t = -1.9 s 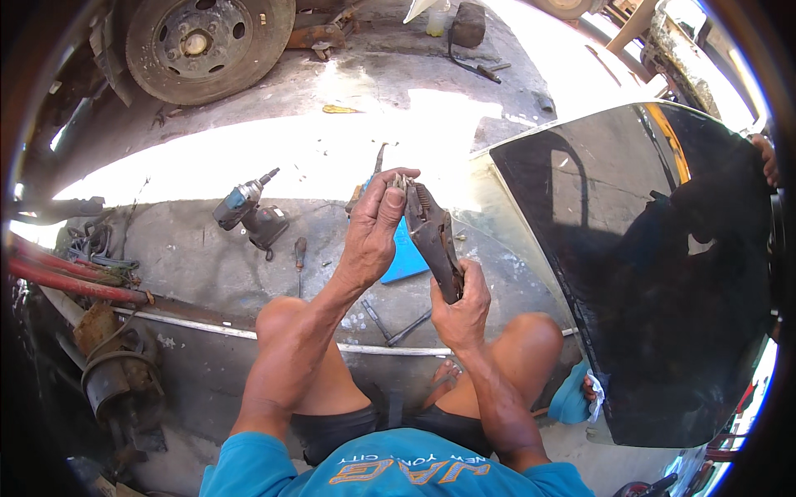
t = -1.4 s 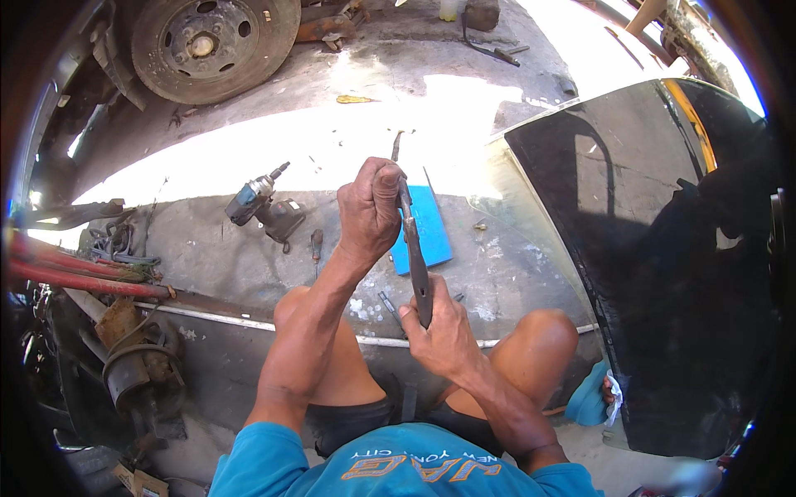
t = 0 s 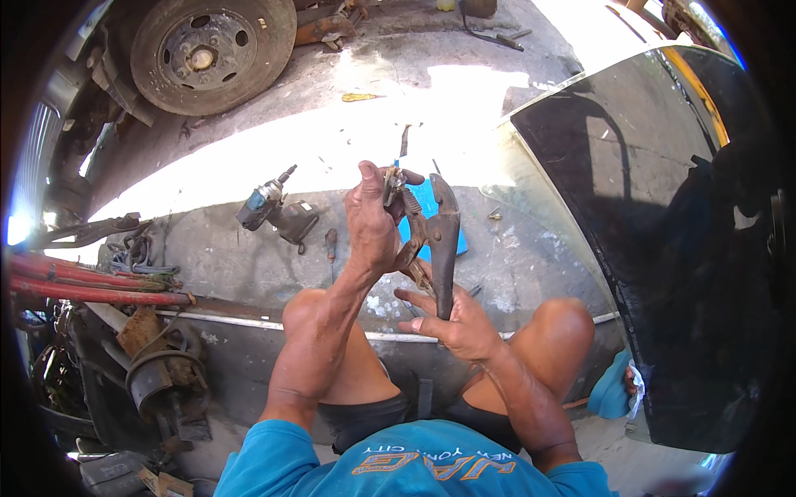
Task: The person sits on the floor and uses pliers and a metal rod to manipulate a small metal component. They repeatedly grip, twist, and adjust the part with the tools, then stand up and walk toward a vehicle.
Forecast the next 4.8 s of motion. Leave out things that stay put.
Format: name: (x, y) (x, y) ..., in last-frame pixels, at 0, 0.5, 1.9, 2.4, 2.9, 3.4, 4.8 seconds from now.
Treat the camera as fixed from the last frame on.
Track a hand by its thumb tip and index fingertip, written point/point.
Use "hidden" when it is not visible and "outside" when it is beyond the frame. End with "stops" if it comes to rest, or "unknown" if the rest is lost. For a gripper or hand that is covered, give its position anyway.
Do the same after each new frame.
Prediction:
locking pliers: (435, 244) (454, 275) (456, 259) (466, 258) (468, 261) (468, 261) (450, 286)
small metal component: (393, 184) (427, 201) (431, 209) (435, 211) (432, 212) (430, 222) (434, 223)
left hand: (363, 162)/(416, 183) (408, 171)/(448, 194) (421, 189)/(433, 206) (429, 187)/(439, 214) (421, 180)/(447, 219) (421, 176)/(459, 219) (429, 193)/(445, 228)
right hand: (414, 323)/(413, 261) (417, 328)/(408, 269) (468, 288)/(478, 244) (483, 283)/(491, 244) (470, 281)/(480, 253) (455, 286)/(461, 267) (430, 335)/(412, 316)

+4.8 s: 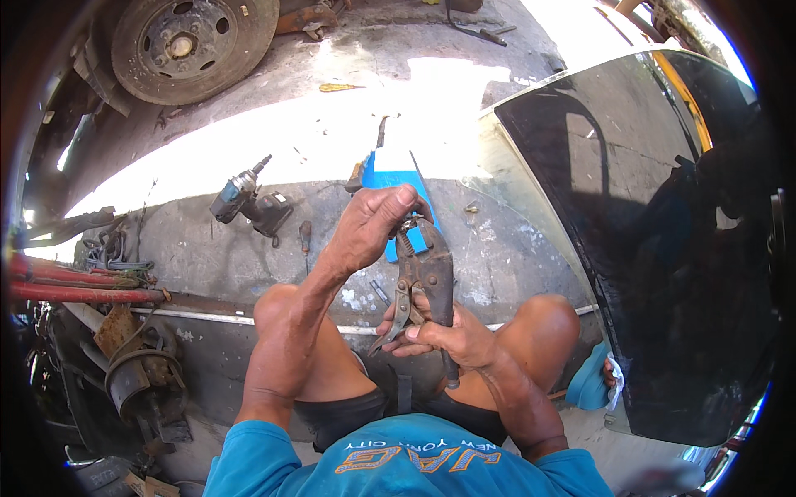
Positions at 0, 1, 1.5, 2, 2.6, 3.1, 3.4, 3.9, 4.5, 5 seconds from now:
locking pliers: (428, 281) (424, 287) (429, 290) (431, 281) (436, 279) (451, 255) (444, 257) (444, 262) stops
small metal component: (412, 216) (413, 225) (415, 228) (396, 226) (405, 221) (407, 206) (399, 203) (408, 209) hidden hidden
left hand: (408, 185)/(423, 222) (415, 195)/(414, 233) (417, 199)/(420, 236) (394, 190)/(415, 233) (412, 225)/(409, 228) (403, 196)/(401, 220) (386, 189)/(399, 213) (400, 195)/(405, 214) (404, 194)/(408, 213) (407, 198)/(406, 216)
right hand: (409, 331)/(389, 312) (400, 313)/(402, 328) (408, 319)/(416, 333) (408, 310)/(425, 325) (415, 312)/(425, 320) (435, 280)/(456, 286) (429, 293)/(438, 300) (432, 295)/(448, 309) (429, 295)/(445, 299) (423, 295)/(445, 304)

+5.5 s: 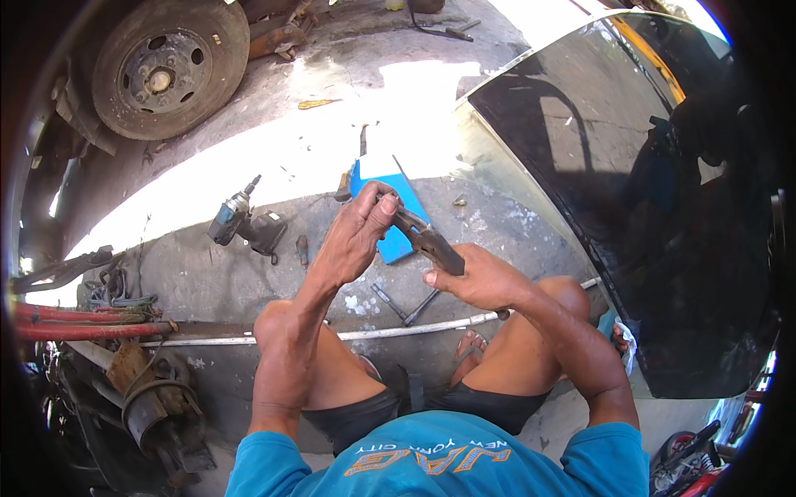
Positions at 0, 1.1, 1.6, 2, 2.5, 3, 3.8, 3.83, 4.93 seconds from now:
locking pliers: (437, 250) (441, 243) (437, 265) (426, 279) (420, 287) (424, 312) (371, 318) stops
small metal component: hidden (382, 216) (389, 220) (400, 220) (410, 223) (387, 217) (386, 202) (386, 202) (421, 208)
left hand: (392, 194)/(393, 210) (370, 190)/(385, 217) (378, 196)/(396, 224) (388, 201)/(404, 222) (396, 209)/(414, 229) (357, 182)/(413, 215) (353, 168)/(406, 203) (352, 168)/(406, 205) (414, 198)/(423, 214)
right hand: (428, 278)/(436, 274) (436, 287)/(464, 286) (425, 310)/(436, 309) (413, 319)/(417, 322) (410, 331)/(409, 341) (407, 356)/(406, 360) (378, 327)/(384, 308) (377, 327)/(383, 308) (435, 227)/(427, 202)

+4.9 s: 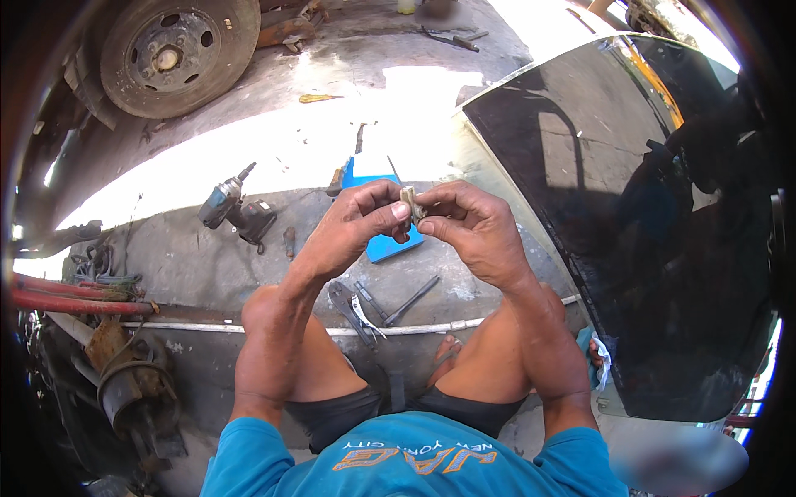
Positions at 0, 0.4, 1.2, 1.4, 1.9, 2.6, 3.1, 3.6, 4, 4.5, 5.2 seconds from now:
small metal component: (410, 206) (420, 199) (414, 195) (407, 195) (403, 191) (404, 215) (409, 223) (410, 219) (403, 188) (384, 184) (427, 314)
left hand: (405, 196)/(412, 212) (413, 218)/(413, 204) (400, 205)/(403, 192) (396, 202)/(400, 190) (394, 201)/(400, 189) (390, 226)/(404, 195) (397, 234)/(403, 207) (396, 236)/(404, 215) (409, 203)/(408, 177) (386, 192)/(395, 175) (427, 322)/(434, 312)
right hand: (422, 226)/(417, 201) (431, 216)/(430, 189) (421, 206)/(421, 183) (418, 209)/(418, 185) (416, 211)/(414, 187) (423, 218)/(422, 199) (425, 224)/(423, 211) (424, 230)/(419, 221) (419, 193)/(412, 179) (410, 208)/(410, 182) (449, 262)/(448, 259)

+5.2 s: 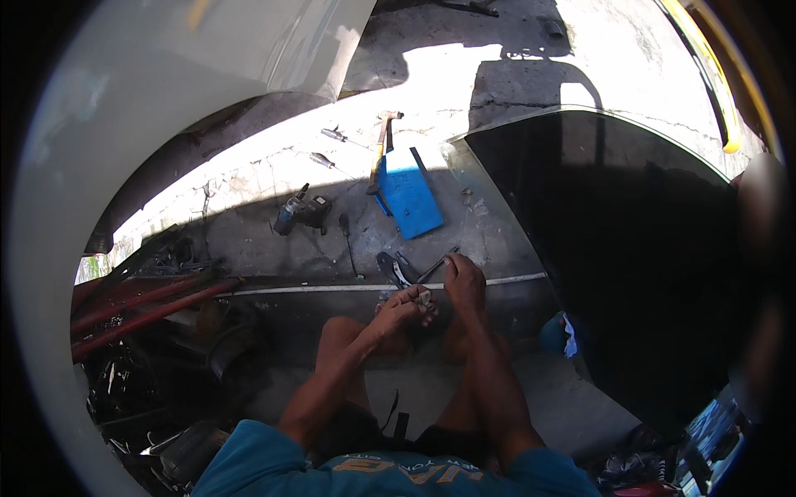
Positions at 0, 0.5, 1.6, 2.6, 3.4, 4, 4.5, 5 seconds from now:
small metal component: (424, 302) (446, 386) outside hidden hidden hidden hidden hidden
left hand: (422, 308)/(430, 299) (447, 397)/(449, 389) outside outside unknown
right hand: (447, 261)/(448, 256) (479, 398)/(479, 391) (396, 490)/(395, 484) (626, 479)/(624, 476) (715, 397)/(713, 395) (738, 335)/(736, 334) (753, 271)/(751, 271) (742, 276)/(740, 271)

